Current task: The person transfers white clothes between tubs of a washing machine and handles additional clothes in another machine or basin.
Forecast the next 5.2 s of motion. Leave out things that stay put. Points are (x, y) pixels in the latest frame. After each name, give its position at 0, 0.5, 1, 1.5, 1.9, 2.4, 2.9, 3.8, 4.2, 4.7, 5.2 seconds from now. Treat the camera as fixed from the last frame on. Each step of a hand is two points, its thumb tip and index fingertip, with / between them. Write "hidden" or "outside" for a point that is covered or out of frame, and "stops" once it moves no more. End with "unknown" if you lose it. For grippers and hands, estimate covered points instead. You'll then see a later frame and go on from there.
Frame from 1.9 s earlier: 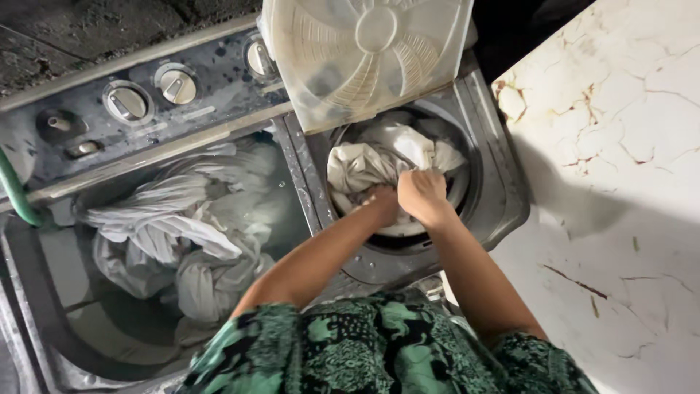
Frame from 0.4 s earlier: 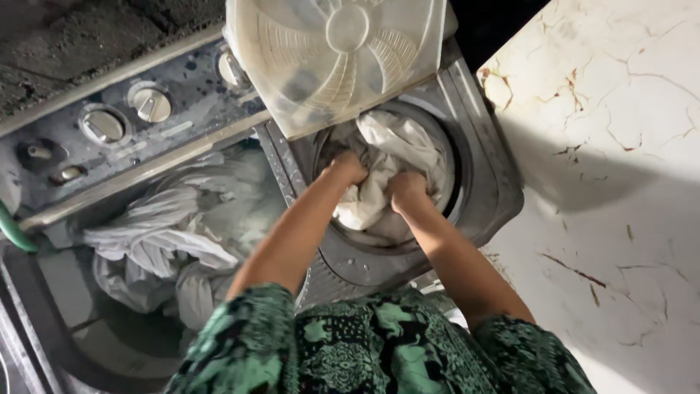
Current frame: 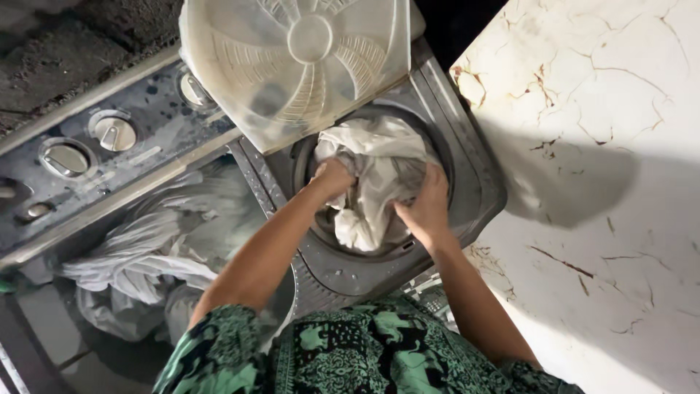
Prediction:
bundle of wet white laundry: (374, 177) (368, 170) (369, 158) (370, 182) (382, 187) (370, 164) (375, 161) (369, 169) (368, 168) (377, 180) (378, 182)
left hand: (351, 181)/(345, 172) (339, 196)/(316, 156) (353, 209)/(354, 192) (339, 187)/(328, 167) (349, 191)/(342, 166) (344, 195)/(340, 185) (355, 147)/(354, 153) (362, 213)/(355, 189) (366, 206)/(363, 197) (348, 177)/(342, 148) (318, 261)/(312, 235)
right hand: (394, 199)/(426, 159) (389, 192)/(421, 148) (384, 159)/(419, 162) (390, 181)/(394, 183) (409, 194)/(438, 151) (394, 181)/(394, 158) (399, 173)/(407, 146) (389, 182)/(394, 155) (388, 176)/(392, 166) (390, 208)/(391, 206) (381, 226)/(385, 222)

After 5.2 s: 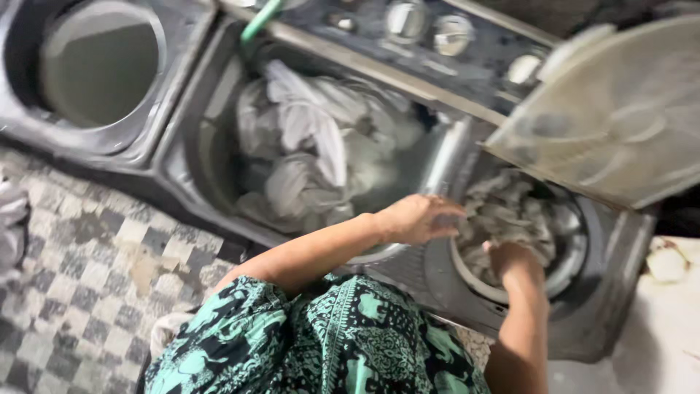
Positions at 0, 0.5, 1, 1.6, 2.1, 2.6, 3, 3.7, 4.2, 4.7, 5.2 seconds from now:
bundle of wet white laundry: (505, 221) hidden hidden (597, 249) stops
long wet white sheet: (317, 148) (317, 148) (366, 158) (320, 196) (255, 183) (307, 160) (386, 181) (375, 181) (372, 175) (383, 167) (383, 171)
left hand: (452, 235)/(460, 213) (322, 235)/(326, 212) (350, 205)/(334, 181) (318, 219)/(315, 213) (252, 208)/(262, 184) (169, 141)/(161, 163) (405, 154)/(404, 140) (359, 207)/(363, 194) (273, 165)/(279, 164) (407, 164)/(410, 155) (391, 199)/(389, 195)
right hand: (482, 254)/(485, 254) (363, 147)/(397, 116) (374, 190)/(398, 188) (327, 260)/(365, 204) (278, 207)/(305, 182) (190, 141)/(225, 137) (298, 181)/(316, 164) (393, 192)/(388, 201) (365, 197)/(368, 197) (357, 164)/(363, 161) (419, 182)/(447, 196)

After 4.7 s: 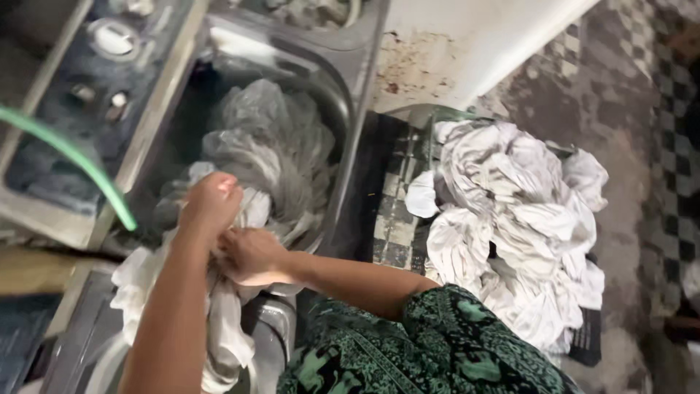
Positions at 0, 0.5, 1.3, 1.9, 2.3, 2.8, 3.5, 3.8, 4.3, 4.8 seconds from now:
long wet white sheet: (241, 213) (258, 193) (261, 210) (254, 213) (221, 227) (217, 231) (265, 227) (272, 220) (242, 232) (224, 252)
left hand: (235, 190)/(228, 183) (290, 185)/(287, 185) (289, 224)/(283, 219) (271, 221)/(270, 218) (252, 251)/(247, 238) (176, 366)/(176, 357) (256, 207)/(230, 198) (266, 204)/(247, 198) (246, 266)/(238, 241) outside/(167, 370)
right hand: (223, 260)/(224, 247) (268, 161)/(287, 128) (299, 139)/(299, 118) (263, 220)/(249, 189) (232, 203)/(239, 227) (113, 364)/(149, 346) (258, 202)/(258, 202) (270, 198)/(272, 190) (221, 179)/(246, 196) (170, 351)/(199, 351)

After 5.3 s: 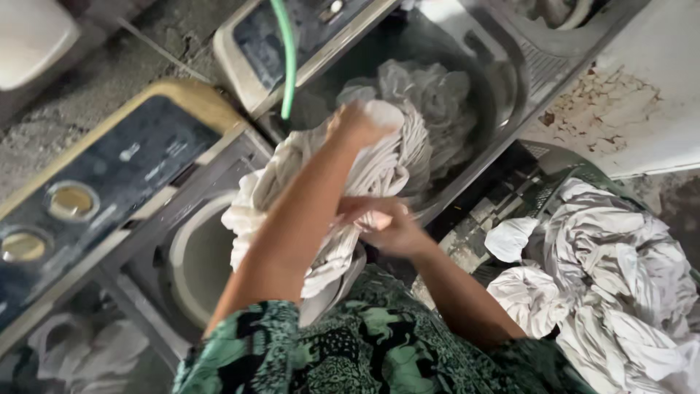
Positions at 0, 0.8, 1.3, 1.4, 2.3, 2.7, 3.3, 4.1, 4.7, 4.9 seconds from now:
long wet white sheet: (350, 170) (357, 176) (329, 177) (325, 175) (348, 189) (326, 187) (302, 198) (335, 204) (335, 205) (317, 213)
left hand: (399, 125)/(368, 99) (328, 171)/(326, 150) (245, 265)/(240, 248) (234, 242)/(206, 214) (370, 149)/(367, 123) (280, 220)/(278, 178) (266, 217)/(238, 203) (359, 142)/(345, 131) (360, 136)/(355, 132) (342, 149)/(330, 140)
right hand: (359, 237)/(347, 223) (405, 137)/(408, 127) (286, 233)/(297, 217) (287, 224)/(303, 213) (405, 148)/(381, 156) (362, 166)/(357, 165) (388, 170)/(378, 163) (377, 149)/(355, 158) (378, 151)/(365, 152) (369, 154)/(361, 150)

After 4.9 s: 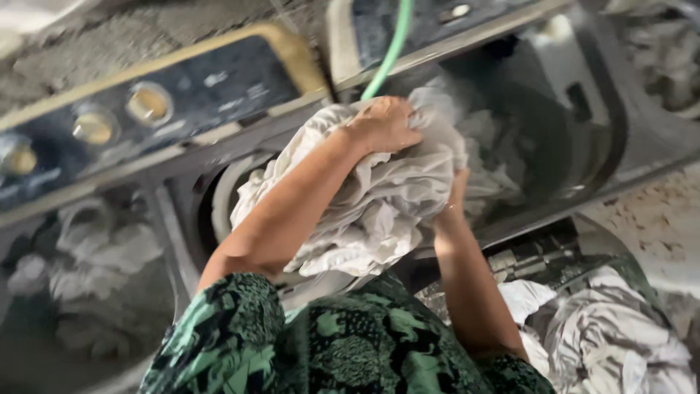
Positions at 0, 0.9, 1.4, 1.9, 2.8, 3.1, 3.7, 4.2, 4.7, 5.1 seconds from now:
long wet white sheet: (366, 186) (358, 166) (396, 168) (401, 170) (380, 168) (379, 176) (398, 159) (385, 170) (361, 180) (401, 167)
left hand: (417, 132)/(407, 120) (299, 205)/(285, 182) (450, 123)/(424, 105) (380, 151)/(370, 149) (442, 152)/(427, 130) (414, 165)/(413, 146) (354, 189)/(339, 178) (355, 184)/(351, 157) (407, 174)/(406, 165) (393, 183)/(395, 167)
right hand: (439, 146)/(430, 141) (299, 219)/(314, 196) (464, 148)/(446, 159) (424, 152)/(430, 158) (435, 138)/(433, 131) (427, 157)/(432, 144) (518, 98)/(538, 84) (518, 125)/(546, 115) (433, 145)/(434, 141) (513, 74)/(521, 89)

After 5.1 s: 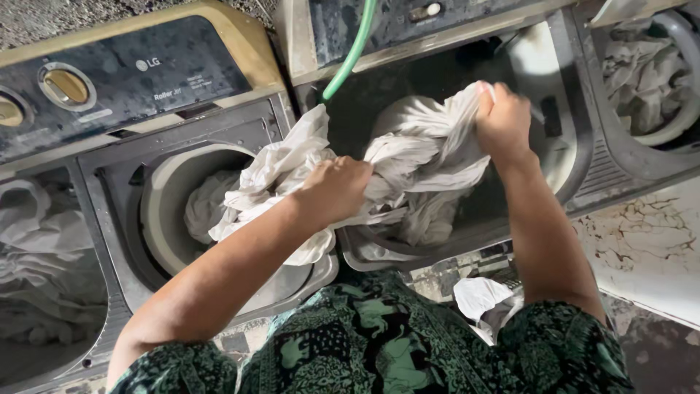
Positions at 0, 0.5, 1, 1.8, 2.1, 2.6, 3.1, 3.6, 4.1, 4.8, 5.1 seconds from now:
long wet white sheet: (366, 175) (314, 187) (307, 182) (303, 159) (335, 156) (351, 159) (374, 146) (371, 157) (344, 167) (385, 172) (386, 170)
left hand: (357, 193)/(359, 176) (349, 206)/(342, 184) (318, 186)/(315, 173) (195, 168)/(184, 142) (418, 106)/(404, 61) (403, 140)/(402, 133) (317, 163)/(300, 159) (402, 111)/(394, 95) (412, 142)/(403, 129) (430, 123)/(409, 111) (420, 86)/(427, 108)
right hand: (480, 88)/(487, 103) (391, 166)/(398, 138) (400, 142)/(425, 130) (239, 240)/(224, 219) (433, 158)/(432, 150) (418, 151)/(413, 156) (339, 167)/(355, 142) (471, 152)/(453, 154) (439, 141)/(408, 147) (464, 143)/(449, 130) (425, 150)/(435, 122)

